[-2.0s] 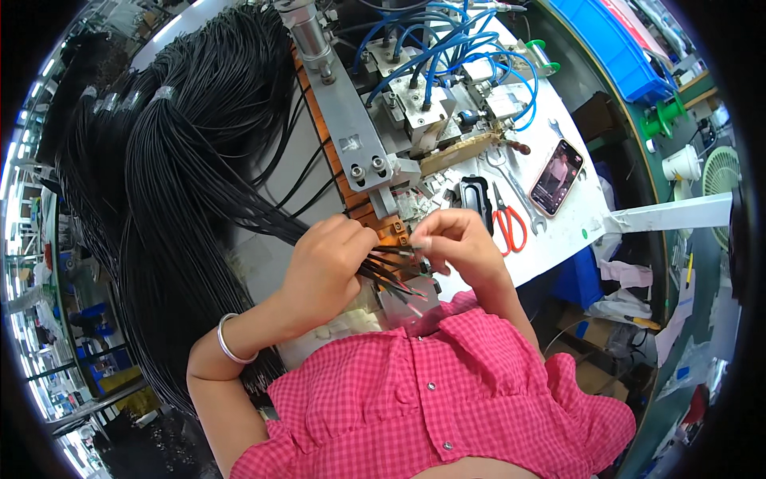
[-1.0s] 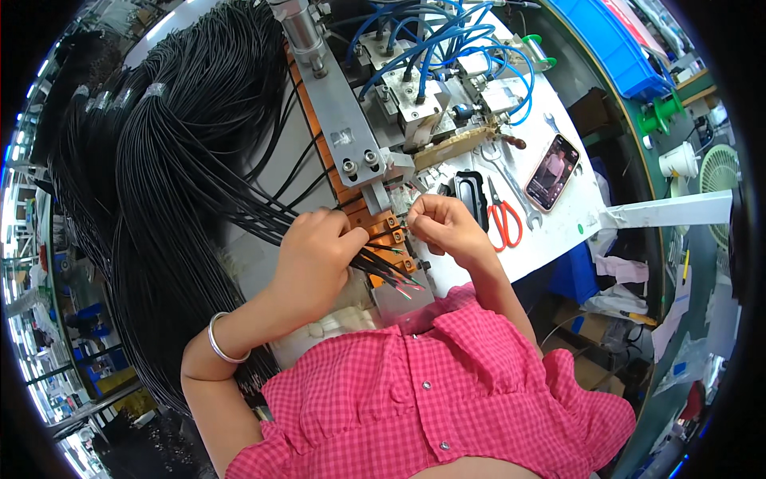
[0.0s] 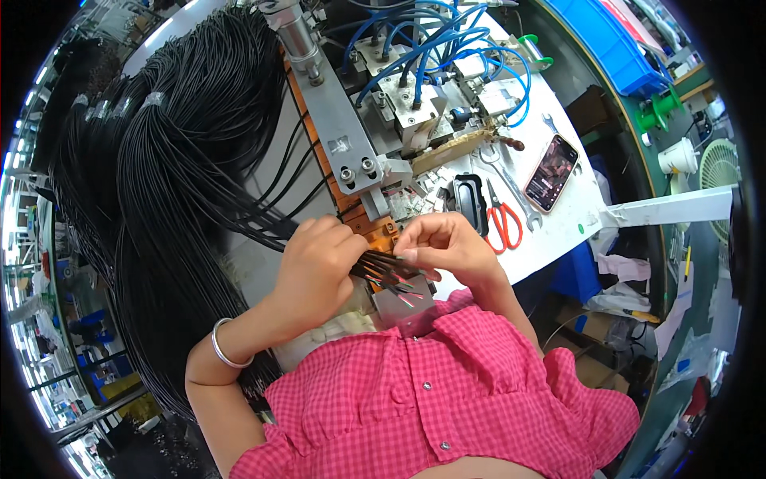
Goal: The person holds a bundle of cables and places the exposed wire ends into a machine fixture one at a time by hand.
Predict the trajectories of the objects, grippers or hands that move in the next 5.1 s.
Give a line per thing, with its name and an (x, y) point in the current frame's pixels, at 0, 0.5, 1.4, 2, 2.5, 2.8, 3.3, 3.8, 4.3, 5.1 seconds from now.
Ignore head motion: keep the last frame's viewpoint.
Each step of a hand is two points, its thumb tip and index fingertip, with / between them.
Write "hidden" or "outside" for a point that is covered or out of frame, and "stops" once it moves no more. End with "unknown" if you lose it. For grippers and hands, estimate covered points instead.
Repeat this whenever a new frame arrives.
right hand: (404, 249)/(404, 248) (406, 224)/(412, 229) (412, 229)/(411, 228) (408, 238)/(410, 237) (402, 225)/(409, 232) (406, 223)/(412, 229) (410, 229)/(413, 226) (408, 234)/(404, 230) (409, 230)/(412, 234) (410, 220)/(417, 229)

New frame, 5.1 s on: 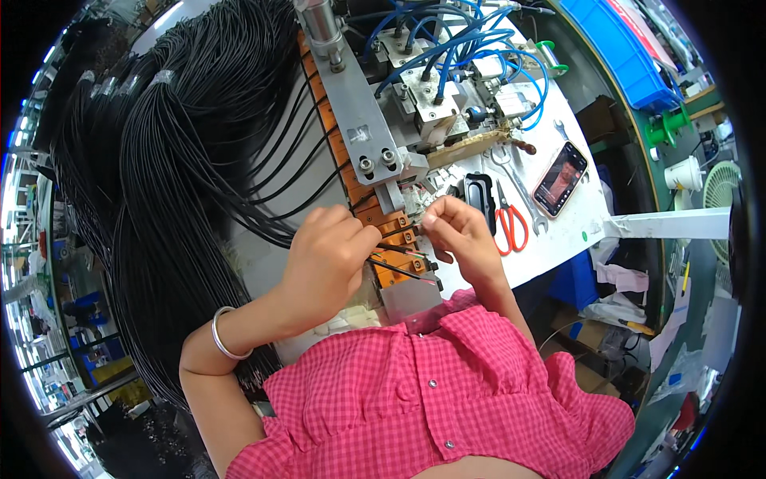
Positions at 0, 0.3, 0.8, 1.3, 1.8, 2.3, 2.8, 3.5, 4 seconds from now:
left hand: (349, 257)/(372, 242) (351, 258)/(372, 242) (365, 254)/(377, 240) (352, 251)/(367, 238) stops
right hand: (422, 215)/(427, 225) (417, 221)/(424, 228) (418, 224)/(418, 221) (414, 243)/(410, 238) (411, 228)/(416, 226) (414, 233)/(423, 233) (417, 227)/(426, 229) (417, 216)/(424, 228) (423, 221)/(421, 219)

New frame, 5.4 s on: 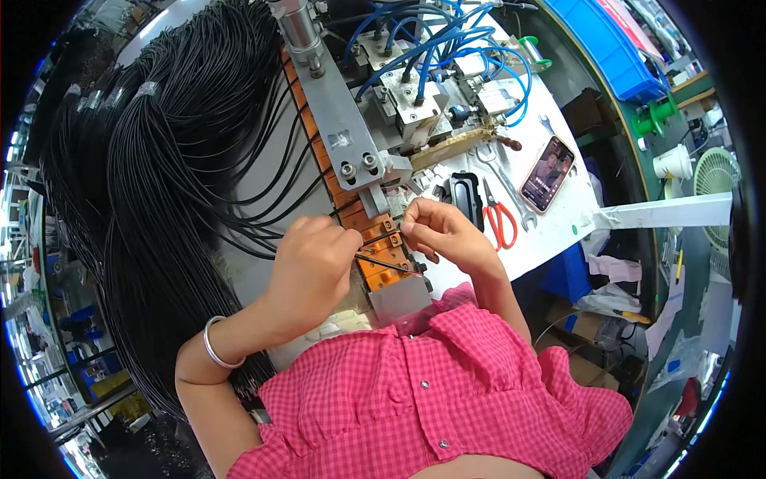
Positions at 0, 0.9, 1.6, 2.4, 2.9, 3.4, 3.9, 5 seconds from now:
left hand: (342, 258)/(351, 248) (344, 259)/(354, 249) (345, 260)/(355, 252) (348, 254)/(356, 238) (352, 254)/(351, 252) (352, 258)/(356, 251) (362, 261)/(363, 257) (364, 261)/(372, 254)
right hand: (402, 224)/(407, 231) (405, 221)/(411, 229) (407, 221)/(413, 230) (399, 229)/(400, 224) (402, 229)/(400, 229) (395, 236)/(401, 232) (399, 230)/(406, 231) (405, 240)/(412, 238)

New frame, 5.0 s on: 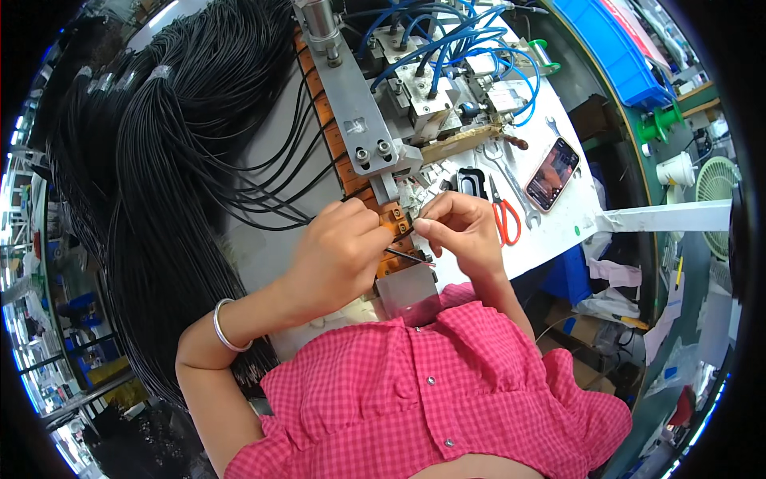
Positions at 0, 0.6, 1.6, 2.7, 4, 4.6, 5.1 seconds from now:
bunch of black cables: hidden hidden hidden hidden hidden (273, 188) (266, 209)
left hand: (372, 249)/(380, 242) (358, 244)/(367, 237) (371, 239)/(368, 233) (363, 240)/(367, 239) (253, 302)/(251, 302) (368, 226)/(375, 212) (346, 250)/(360, 233)
right hand: (413, 229)/(419, 228) (416, 211)/(417, 220) (417, 220)/(417, 216) (412, 213)/(418, 222) (480, 323)/(472, 323) (454, 202)/(451, 191) (418, 214)/(417, 208)

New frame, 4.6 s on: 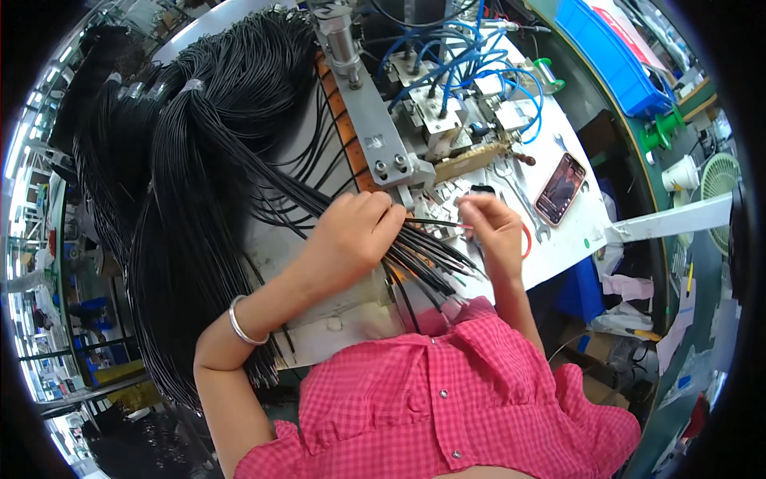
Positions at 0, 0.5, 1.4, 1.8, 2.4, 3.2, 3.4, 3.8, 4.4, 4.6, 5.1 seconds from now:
bunch of black cables: (299, 194) (291, 215) (290, 216) (297, 217) (292, 221) (298, 219) (293, 221) (295, 223) (296, 225) (297, 225) (289, 220)
left hand: (384, 232)/(391, 218) (363, 256)/(377, 239) (366, 258)/(377, 247) (363, 259)/(385, 238) (368, 261)/(381, 241) (372, 266)/(384, 251) (367, 265)/(379, 249) (362, 270)/(377, 253) (363, 273)/(377, 258) (363, 271)/(378, 257) (365, 263)/(381, 243)
right hand: (464, 212)/(462, 202) (431, 224)/(430, 218) (425, 221)/(427, 228) (430, 228)/(431, 224) (435, 224)/(432, 218) (434, 226)/(435, 228) (429, 222)/(431, 230) (425, 227)/(432, 234) (427, 228)/(433, 233) (427, 229)/(433, 234) (423, 238)/(418, 225)

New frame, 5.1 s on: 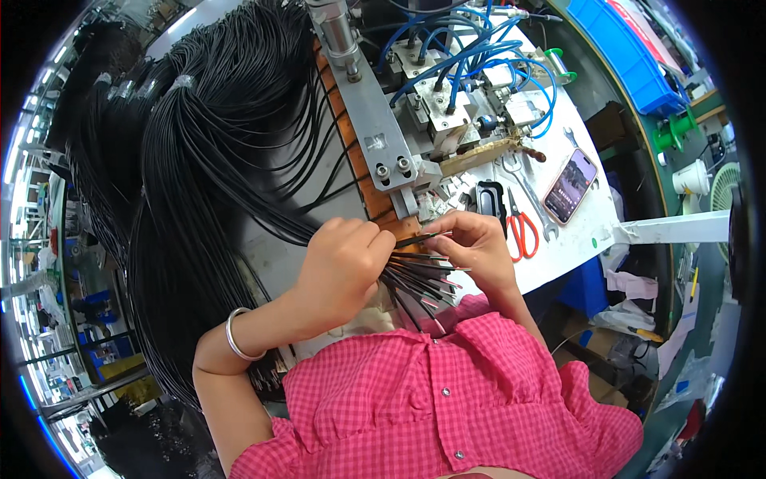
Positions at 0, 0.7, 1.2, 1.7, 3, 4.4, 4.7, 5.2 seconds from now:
right hand: (430, 241)/(425, 227) (425, 237)/(423, 234) (435, 230)/(430, 221) (425, 239)/(428, 235) (431, 225)/(438, 237) (431, 230)/(429, 224) stops

